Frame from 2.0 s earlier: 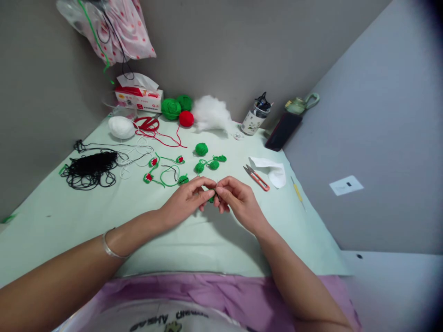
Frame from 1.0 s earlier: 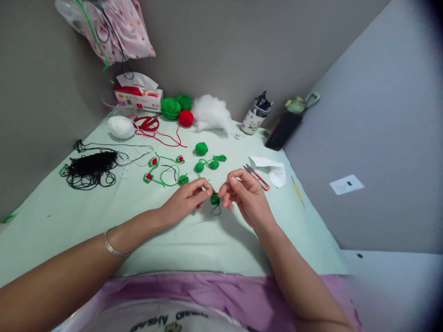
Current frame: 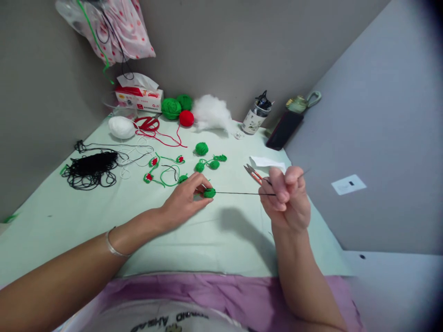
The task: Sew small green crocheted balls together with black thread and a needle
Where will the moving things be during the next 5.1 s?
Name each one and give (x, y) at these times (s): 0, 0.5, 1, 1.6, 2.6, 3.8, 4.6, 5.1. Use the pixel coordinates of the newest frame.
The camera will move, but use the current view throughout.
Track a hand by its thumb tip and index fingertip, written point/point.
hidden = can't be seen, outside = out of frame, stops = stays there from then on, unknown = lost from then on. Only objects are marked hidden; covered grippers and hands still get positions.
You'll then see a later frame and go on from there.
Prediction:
small green crocheted ball: (209, 193) (211, 189) (207, 183) (206, 178) (206, 179) (209, 188) (211, 194) (215, 202)
sewing needle: (305, 172) hidden hidden (213, 189) (213, 189) (217, 185) (218, 190) (223, 191)
length of black thread: (242, 194) (236, 197) (220, 204) (216, 178) (216, 180) (215, 197) (210, 210) (226, 201)
left hand: (211, 198)/(210, 192) (212, 197)/(218, 185) (211, 189)/(212, 179) (210, 182)/(209, 171) (210, 182)/(205, 174) (215, 193)/(216, 185) (217, 202)/(219, 193) (221, 206)/(223, 204)
right hand: (292, 181)/(283, 185) (267, 186)/(263, 188) (238, 231)/(234, 230) (217, 190)/(216, 192) (216, 191)/(216, 194) (219, 187)/(219, 189) (218, 190)/(217, 195) (231, 178)/(233, 187)

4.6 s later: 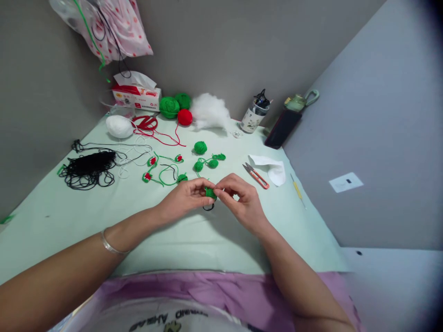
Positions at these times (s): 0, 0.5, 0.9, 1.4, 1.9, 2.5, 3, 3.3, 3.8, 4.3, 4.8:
small green crocheted ball: (210, 193) (214, 200) (214, 205) (214, 200) (210, 190) (208, 186) (207, 188) (206, 185) stops
sewing needle: (216, 188) (221, 189) (225, 190) (250, 160) (258, 160) (215, 186) (214, 189) (213, 188) (237, 186) (222, 185) (217, 189)
length of black thread: (208, 208) (224, 200) (224, 196) (233, 186) (232, 183) (217, 182) (214, 188) (211, 191) (224, 190) (219, 181) (216, 184)
left hand: (216, 201)/(217, 192) (219, 205)/(221, 202) (220, 204)/(222, 205) (219, 204)/(221, 202) (213, 192)/(215, 184) (212, 190)/(211, 180) (214, 193)/(207, 185) (212, 189)/(211, 181) (209, 185)/(210, 181) stops
right hand: (217, 188)/(215, 193) (229, 177)/(231, 185) (237, 178)/(230, 179) (255, 165)/(251, 164) (256, 170)/(254, 170) (218, 189)/(215, 191) (216, 192)/(215, 196) (214, 192)/(213, 195) (245, 180)/(243, 183) (226, 186)/(224, 190) (222, 191)/(218, 195)

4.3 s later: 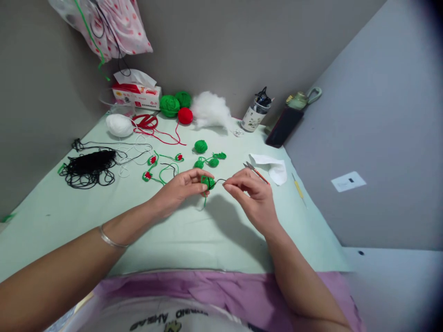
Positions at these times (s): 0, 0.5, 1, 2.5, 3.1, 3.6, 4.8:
small green crocheted ball: (208, 183) (207, 181) (206, 181) (208, 184) (212, 197) (215, 198) (208, 185)
sewing needle: (223, 184) (218, 188) (213, 188) (214, 190) (226, 183) (251, 163) (218, 189)
length of black thread: (220, 180) (217, 184) (214, 186) (213, 188) (221, 193) (234, 191) (218, 196)
left hand: (210, 187)/(214, 178) (209, 186)/(211, 177) (210, 185)/(208, 177) (213, 191)/(212, 180) (217, 204)/(217, 195) (217, 202)/(222, 198) (212, 191)/(213, 180)
right hand: (227, 186)/(224, 189) (223, 190)/(219, 194) (217, 191)/(216, 195) (212, 191)/(215, 193) (227, 177)/(229, 181) (251, 164)/(253, 172) (227, 191)/(221, 196)

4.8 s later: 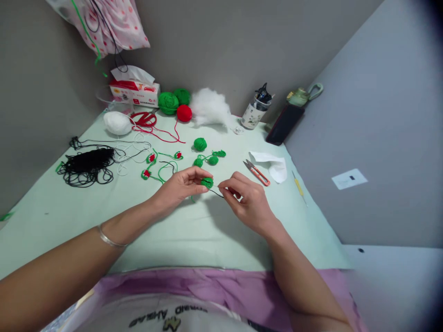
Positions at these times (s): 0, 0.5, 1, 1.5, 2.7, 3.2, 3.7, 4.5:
sewing needle: (217, 186) (217, 190) (215, 188) (214, 186) (228, 174) (212, 180) (210, 182) (211, 185)
length of black thread: (217, 194) (223, 202) (220, 202) (207, 194) (222, 183) (216, 183) (213, 185) (213, 187)
left hand: (210, 188)/(212, 177) (212, 192)/(215, 180) (212, 191)/(216, 180) (211, 191)/(215, 180) (213, 195)/(220, 182) (209, 183)/(210, 174) (209, 185)/(210, 174) (211, 187)/(207, 177)
right hand: (226, 188)/(219, 194) (221, 189)/(218, 191) (215, 187)/(219, 190) (218, 186)/(216, 185) (232, 171)/(230, 171) (222, 185)/(215, 185) (222, 188)/(215, 191) (218, 187)/(215, 189)

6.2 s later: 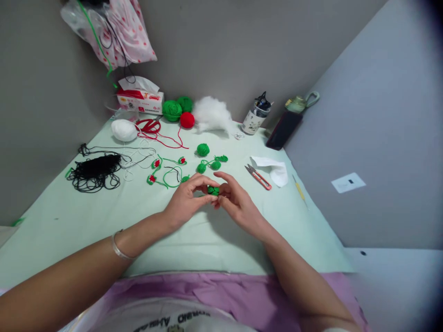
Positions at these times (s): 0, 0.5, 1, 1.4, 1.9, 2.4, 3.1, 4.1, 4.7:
small green crocheted ball: (213, 190) (216, 196) (215, 200) (211, 194) (220, 197) (218, 194) (217, 188) (216, 194) (217, 195)
red-handled thread snips: (260, 178) (260, 178) (260, 178) (260, 178) (260, 178) (260, 178) (254, 171) (229, 192) (241, 181)
sewing needle: (220, 191) (219, 189) (232, 174) (234, 161) stops
length of black thread: (215, 206) (212, 209) (218, 191) (218, 191) (226, 193) (223, 190) (215, 185) stops
left hand: (217, 198)/(219, 189) (221, 201)/(219, 196) (218, 191)/(221, 197) (214, 185)/(217, 188) (221, 204)/(227, 192) (221, 195)/(222, 193) (214, 186)/(221, 179) (217, 200)/(223, 180) (217, 201)/(223, 175)
right hand: (219, 198)/(214, 175) (222, 188)/(222, 193) (235, 177)/(232, 177) (224, 193)/(220, 200) (244, 173)/(245, 187) (233, 172)/(240, 184) (257, 175)/(252, 174) (219, 195)/(222, 203) (234, 182)/(234, 189)

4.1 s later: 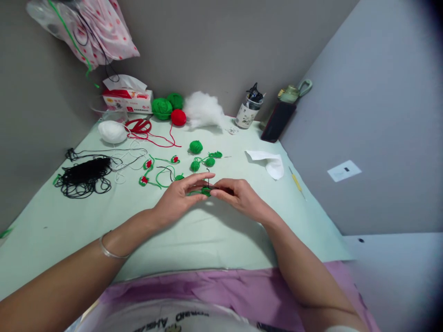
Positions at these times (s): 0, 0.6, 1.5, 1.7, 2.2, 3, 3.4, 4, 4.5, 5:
small green crocheted ball: (206, 191) (207, 192) (206, 192) (205, 188) (206, 199) (148, 140) (153, 149) (157, 168) stops
red-handled thread snips: (219, 188) (230, 176) (248, 190) stops
length of black thread: (208, 177) (208, 179) hidden hidden (213, 192) (232, 179) (232, 180) (235, 171) stops
strand of white yarn: (119, 175) (119, 175) (119, 175) (119, 175) (119, 175) hidden hidden hidden (147, 143) (125, 136)
left hand: (209, 197)/(215, 176) (209, 198)/(215, 171) (209, 197)/(208, 166) (209, 195)/(208, 165) (209, 203)/(219, 181) (147, 137)/(155, 135) (158, 145)/(158, 145) (165, 154)/(166, 152) (150, 143)/(150, 139) (126, 134)/(127, 132)
right hand: (211, 192)/(216, 200) (225, 177)/(228, 185) (208, 196)/(203, 189) (209, 192)/(203, 183) (213, 184)/(213, 190) (244, 174)/(238, 156) (237, 170)/(232, 168) (217, 189)/(215, 193) (238, 158)/(234, 163) (234, 160)/(229, 162)

